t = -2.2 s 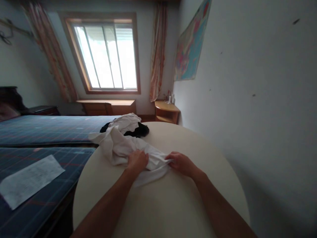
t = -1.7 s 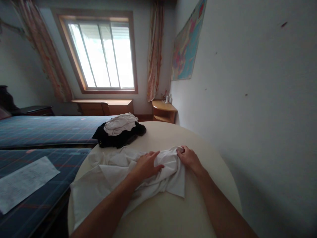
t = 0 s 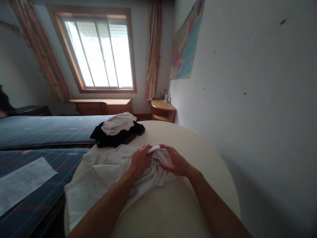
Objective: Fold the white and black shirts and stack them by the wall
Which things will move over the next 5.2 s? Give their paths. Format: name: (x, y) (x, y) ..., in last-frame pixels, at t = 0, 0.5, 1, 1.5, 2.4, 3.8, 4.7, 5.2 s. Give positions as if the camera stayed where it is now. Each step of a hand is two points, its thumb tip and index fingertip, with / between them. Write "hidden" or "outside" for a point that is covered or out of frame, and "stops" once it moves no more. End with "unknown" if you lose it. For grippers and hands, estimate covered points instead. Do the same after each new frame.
white T-shirt: (121, 172) (116, 172) (115, 171) (117, 170) (149, 157) (157, 160) (163, 158) (161, 150)
left hand: (151, 152)/(153, 150) (146, 149)/(149, 138) (151, 147)/(151, 150) (157, 151)/(153, 146) (143, 147)/(145, 144) (152, 170)/(155, 155) (151, 164)/(151, 159) (138, 144)/(136, 139)
right hand: (160, 165)/(159, 146) (162, 153)/(159, 153) (156, 158)/(157, 148) (158, 156)/(155, 148) (187, 144)/(194, 137) (183, 141)/(182, 147) (178, 147)/(176, 143) (181, 144)/(185, 135)

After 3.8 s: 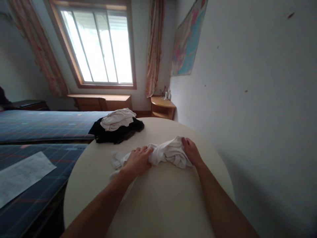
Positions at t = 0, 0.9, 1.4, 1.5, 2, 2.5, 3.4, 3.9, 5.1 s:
white T-shirt: (156, 155) (162, 154) (160, 146) (160, 147) (154, 150) (154, 151) (159, 149) (162, 153) (160, 151)
left hand: (151, 165)/(154, 151) (150, 159)/(150, 154) (137, 140)/(135, 135) (143, 145)/(137, 138) (130, 139)/(132, 136) (135, 149)/(132, 140) (147, 159)/(149, 152) (157, 165)/(157, 163) (148, 156)/(149, 158)
right hand: (182, 138)/(181, 144) (178, 143)/(176, 139) (180, 140)/(184, 132) (176, 145)/(180, 134) (181, 146)/(180, 143) (162, 160)/(161, 148) (190, 136)/(192, 132) (180, 142)/(181, 134) (197, 135)/(198, 144)

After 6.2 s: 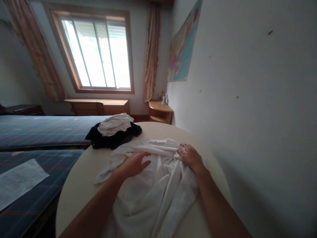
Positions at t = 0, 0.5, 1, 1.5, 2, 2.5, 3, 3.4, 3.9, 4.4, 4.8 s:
white T-shirt: (156, 184) (154, 186) (153, 183) (153, 184) (153, 184) (154, 183) (158, 185) (151, 178) (148, 171) (148, 172) (146, 177)
left hand: (150, 162)/(151, 156) (138, 162)/(135, 151) (132, 156)/(129, 146) (136, 159)/(135, 161) (126, 150)/(128, 151) (152, 168)/(151, 165) (152, 186)/(155, 185) (139, 168)/(141, 170) (165, 193)/(174, 189) (175, 207)/(179, 194) (175, 214)/(189, 195)
right hand: (179, 149)/(179, 145) (180, 152)/(182, 155) (177, 148)/(179, 142) (184, 147)/(184, 139) (196, 138)/(193, 140) (188, 140)/(179, 145) (177, 147)/(176, 157) (174, 157)/(175, 153) (174, 158)/(175, 152) (175, 154)/(175, 152) (176, 154)/(176, 152)

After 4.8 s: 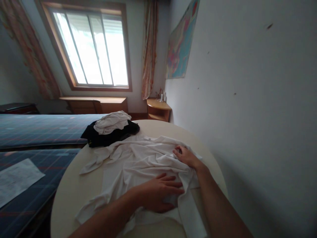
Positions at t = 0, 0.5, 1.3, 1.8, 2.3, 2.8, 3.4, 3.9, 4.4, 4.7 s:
white T-shirt: (144, 175) (145, 178) (159, 182) (156, 182) (153, 184) (142, 189) (153, 187) (154, 186) (149, 184) (147, 183)
left hand: (172, 211)/(186, 192) outside/(190, 204) (157, 191)/(158, 169) (151, 163)/(150, 153) (140, 174)/(135, 160) unknown
right hand: (173, 152)/(174, 149) (170, 153)/(172, 145) (167, 151)/(171, 144) (166, 171)/(170, 156) (156, 164)/(166, 151) (144, 181)/(154, 163) (177, 158)/(182, 155) (182, 154)/(182, 148) (155, 153)/(162, 145) (152, 156)/(159, 146)

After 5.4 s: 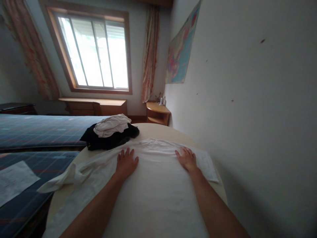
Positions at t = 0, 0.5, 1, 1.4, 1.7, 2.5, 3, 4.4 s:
left hand: (136, 158)/(133, 150) (142, 161)/(143, 153) (145, 163)/(144, 154) (145, 163)/(144, 154) unknown
right hand: (175, 151)/(179, 147) (180, 151)/(180, 148) (186, 152)/(190, 150) (181, 149)/(178, 143) (184, 153)/(186, 151) (188, 148)/(189, 150) (175, 148)/(176, 144) (172, 170)/(170, 169)

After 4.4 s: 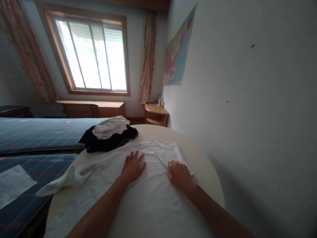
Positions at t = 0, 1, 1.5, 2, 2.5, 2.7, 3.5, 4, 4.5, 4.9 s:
left hand: (144, 163)/(143, 155) (144, 163)/(144, 154) (150, 165)/(155, 155) (153, 166)/(154, 155) (150, 160)/(154, 156) (152, 163)/(155, 157) (154, 168)/(157, 159) (153, 168)/(157, 160) (151, 164)/(154, 158) (150, 164)/(154, 156)
right hand: (171, 170)/(169, 169) (160, 160)/(162, 160) (163, 153)/(166, 147) (167, 150)/(168, 146) (166, 150)/(168, 146) (165, 152)/(168, 148) (180, 152)/(180, 153) (179, 157)/(178, 154) (174, 159)/(175, 153) (159, 169)/(163, 162)

